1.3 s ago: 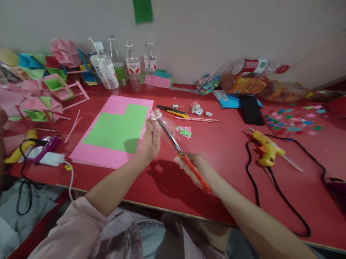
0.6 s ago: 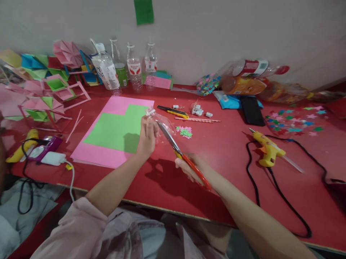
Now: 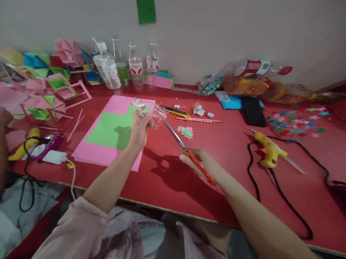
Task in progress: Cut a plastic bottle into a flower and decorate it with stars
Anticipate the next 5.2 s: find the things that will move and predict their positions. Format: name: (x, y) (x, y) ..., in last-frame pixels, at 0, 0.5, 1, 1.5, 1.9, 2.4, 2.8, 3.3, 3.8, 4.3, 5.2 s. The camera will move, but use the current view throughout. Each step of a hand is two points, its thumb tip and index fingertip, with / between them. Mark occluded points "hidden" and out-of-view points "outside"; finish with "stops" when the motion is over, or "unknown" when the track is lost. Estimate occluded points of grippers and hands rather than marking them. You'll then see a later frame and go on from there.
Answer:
clear plastic bottle top: (151, 113) (147, 114) (161, 120) (183, 128) (183, 127) (185, 123) (170, 126) (146, 109) (149, 110) (152, 110) (156, 110)
scissors with red and yellow handles: (186, 150) (186, 150) (194, 142) (208, 138) (208, 138) (212, 138) (200, 139) (186, 151) stops
left hand: (153, 112)/(146, 108) (151, 109)/(142, 112) (165, 118)/(156, 116) (177, 135)/(172, 123) (173, 134)/(169, 133) (179, 133)/(180, 132) (176, 133)/(170, 134) (150, 112)/(144, 118) (155, 117)/(149, 119) (157, 118)/(153, 119) (160, 120)/(156, 105)
right hand: (176, 157)/(191, 162) (175, 157)/(191, 161) (181, 145)/(186, 154) (195, 136)/(202, 146) (194, 138)/(200, 149) (193, 138)/(196, 147) (186, 142)/(189, 153) (175, 158)/(185, 162) stops

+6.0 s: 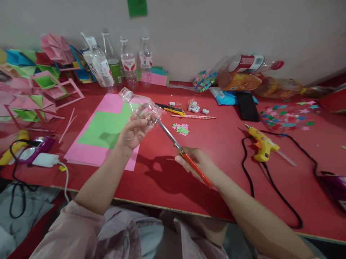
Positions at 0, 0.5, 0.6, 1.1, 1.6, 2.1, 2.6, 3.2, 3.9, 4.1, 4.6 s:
clear plastic bottle top: (143, 107) (143, 107) (142, 107) (143, 108) (144, 108) (148, 104) (156, 108) (155, 108) (161, 113) stops
left hand: (148, 120)/(147, 102) (148, 122)/(147, 102) (147, 121)/(146, 102) (148, 122)/(147, 99) (148, 121)/(148, 100) (153, 115)/(139, 100) (161, 118)/(154, 98) (161, 118)/(156, 102) (165, 124)/(158, 103) stops
right hand: (171, 159)/(185, 162) (172, 157)/(185, 163) (172, 158)/(183, 163) (172, 157)/(184, 164) (171, 157)/(185, 164) (173, 152)/(185, 160) stops

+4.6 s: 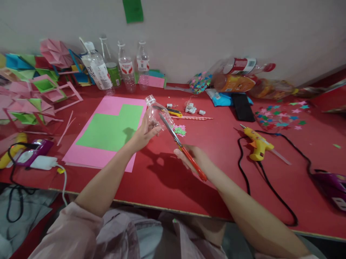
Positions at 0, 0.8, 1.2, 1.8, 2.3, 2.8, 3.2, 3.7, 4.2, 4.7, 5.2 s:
clear plastic bottle top: (159, 115) (155, 116) (156, 116) (157, 118) (161, 121) (162, 123) (162, 123) (162, 123) (147, 113) (142, 110) (142, 110)
left hand: (162, 127)/(155, 106) (156, 121)/(148, 111) (154, 118)/(149, 111) (154, 119)/(151, 111) (160, 123)/(155, 113) (161, 124)/(156, 115) (162, 126)/(156, 117) (161, 125)/(156, 116) (143, 113)/(141, 111) (136, 109)/(135, 112) (135, 108)/(134, 111)

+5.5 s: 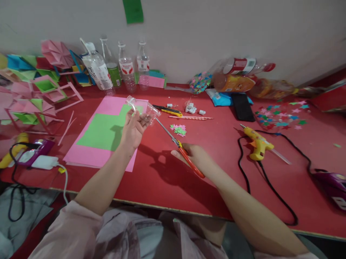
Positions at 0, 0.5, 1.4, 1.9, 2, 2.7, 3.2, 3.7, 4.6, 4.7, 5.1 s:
clear plastic bottle top: (144, 110) (145, 111) (146, 111) (147, 111) (151, 113) (152, 114) (155, 116) (155, 116) (157, 118) (160, 120) (161, 120)
left hand: (137, 108)/(136, 110) (140, 110)/(138, 111) (140, 109)/(138, 112) (142, 109)/(139, 109) (145, 111)/(142, 110) (147, 113)/(143, 112) (151, 116)/(146, 111) (151, 115)/(146, 111) (154, 118)/(149, 113) (158, 120)/(152, 113) (159, 122)/(154, 114)
right hand: (169, 151)/(188, 155) (170, 151)/(187, 155) (169, 152)/(183, 159) (168, 154)/(185, 159) (169, 153)/(186, 158) (169, 151)/(183, 158) (170, 153)/(184, 158) (169, 150)/(183, 158) stops

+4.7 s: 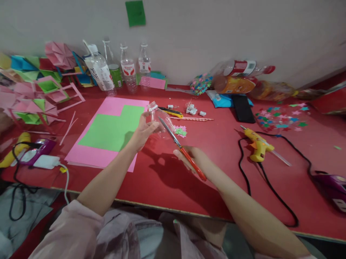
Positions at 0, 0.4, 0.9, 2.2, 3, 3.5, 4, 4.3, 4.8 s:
clear plastic bottle top: (161, 121) (162, 121) (161, 121) (164, 123) (146, 111) (148, 111) (148, 111) (148, 111) (154, 114)
left hand: (159, 121)/(153, 114) (160, 123)/(155, 115) (160, 123)/(155, 115) (162, 125)/(156, 117) (138, 109)/(138, 106) (142, 110)/(141, 108) (142, 110)/(140, 110) (142, 110)/(140, 109) (148, 113)/(144, 111)

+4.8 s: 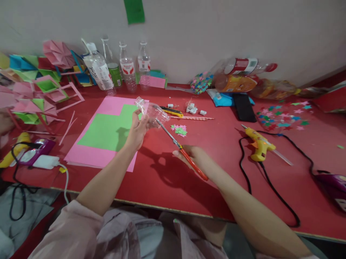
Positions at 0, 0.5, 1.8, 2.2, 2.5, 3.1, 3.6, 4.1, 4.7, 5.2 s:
clear plastic bottle top: (153, 113) (152, 113) (155, 115) (160, 119) (160, 118) (164, 121) (163, 121) (166, 124) (164, 123) (150, 112)
left hand: (147, 113)/(144, 110) (146, 112)/(143, 109) (146, 112)/(147, 111) (153, 117)/(152, 112) (154, 117)/(153, 112) (158, 121)/(155, 115) (158, 121)/(156, 116) (162, 124)/(159, 117) (163, 125)/(157, 115) (146, 113)/(142, 110)

